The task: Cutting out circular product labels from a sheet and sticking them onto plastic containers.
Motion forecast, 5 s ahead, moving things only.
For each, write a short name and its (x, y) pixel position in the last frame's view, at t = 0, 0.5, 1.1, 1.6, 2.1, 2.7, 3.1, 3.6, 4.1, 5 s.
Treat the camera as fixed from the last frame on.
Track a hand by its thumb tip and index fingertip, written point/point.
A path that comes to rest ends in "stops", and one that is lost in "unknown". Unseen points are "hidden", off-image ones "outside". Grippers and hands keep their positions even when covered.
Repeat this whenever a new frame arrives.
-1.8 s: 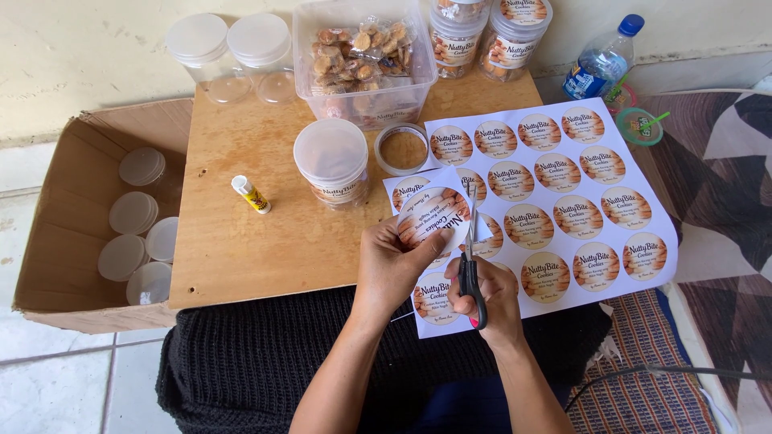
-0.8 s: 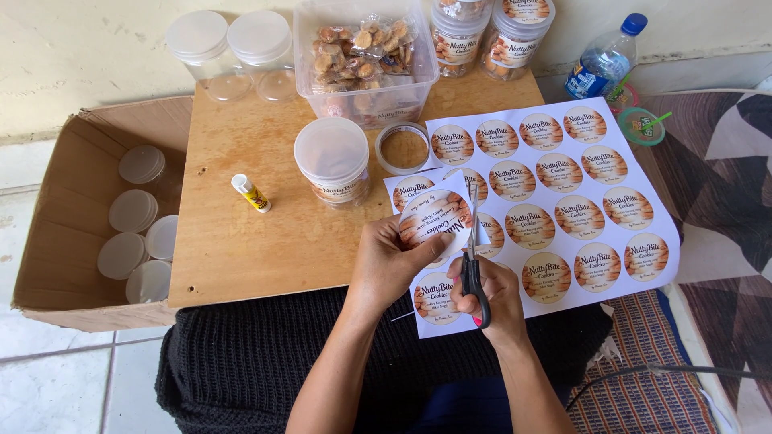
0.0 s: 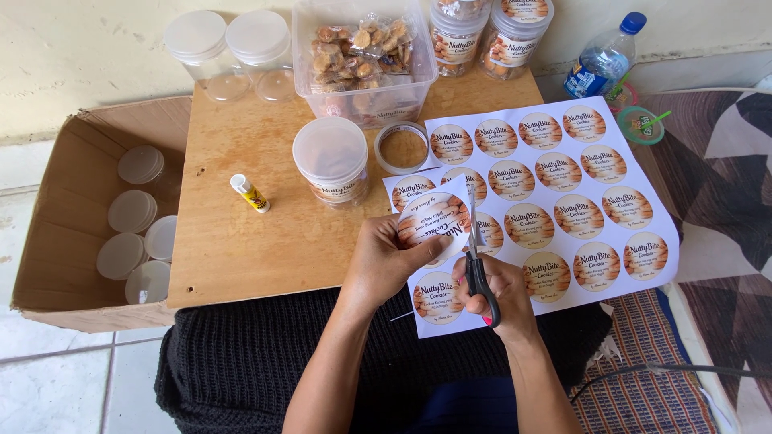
left hand: (445, 243)/(433, 250) (446, 242)/(433, 249) (445, 241)/(433, 246) (443, 245)/(428, 252) (439, 247)/(426, 250) (439, 248)/(427, 247) (437, 247)/(426, 244) (454, 232)/(443, 228) stops
right hand: (462, 303)/(456, 278) (460, 302)/(452, 275) (455, 300)/(452, 276) (461, 301)/(457, 277) (465, 304)/(457, 277) (468, 306)/(459, 272) (462, 301)/(460, 274) (446, 297)/(449, 276) (444, 301)/(446, 277) (449, 296)/(451, 273)

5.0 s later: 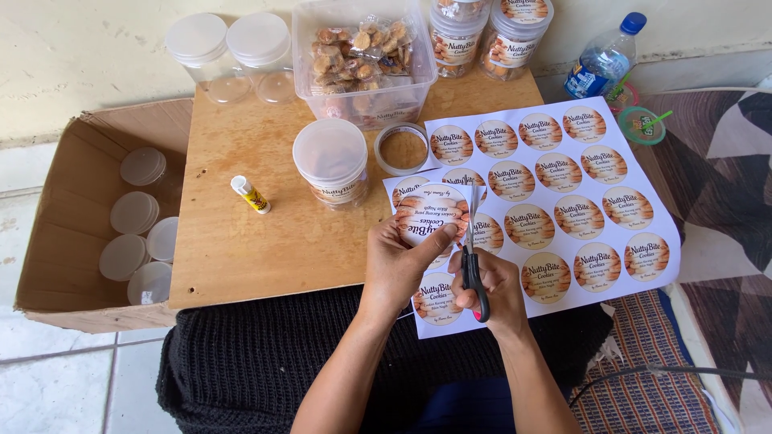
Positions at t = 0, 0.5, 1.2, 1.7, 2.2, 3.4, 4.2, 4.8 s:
black-handled scissors: (469, 251) (471, 251) (472, 250) (472, 241) (469, 232) (467, 224) stops
round NuttyBite label cutout: (432, 216) (435, 218) (434, 216) (435, 211) (431, 201) (429, 198) (432, 200) (432, 187)
left hand: (459, 231)/(445, 233) (461, 232)/(449, 235) (455, 235)/(444, 235) (461, 230)/(449, 225) (449, 224)/(441, 215) (441, 225)/(438, 208) (439, 232)/(440, 210) (448, 204)/(441, 192)
right hand: (449, 296)/(451, 273) (449, 294)/(449, 272) (454, 296)/(454, 272) (459, 285)/(454, 263) (454, 274)/(454, 257) (453, 266)/(454, 251) (460, 269)/(460, 251) (449, 260)/(451, 248)

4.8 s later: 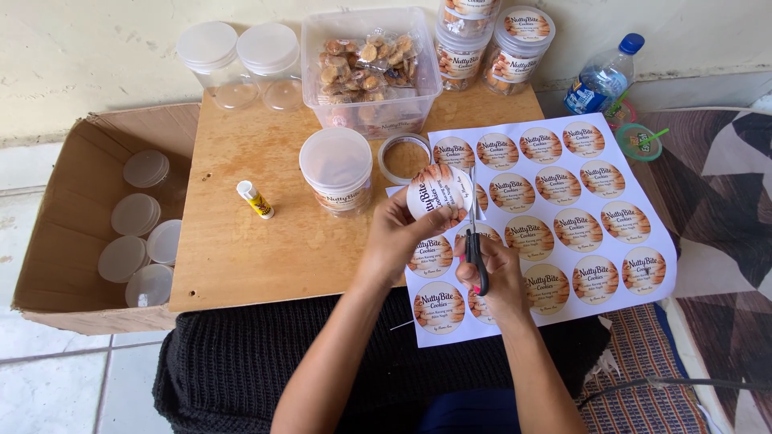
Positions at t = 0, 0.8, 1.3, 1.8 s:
left hand: (454, 213)/(447, 201) (459, 217)/(450, 222) (455, 218)/(448, 221) (447, 220)/(442, 219)

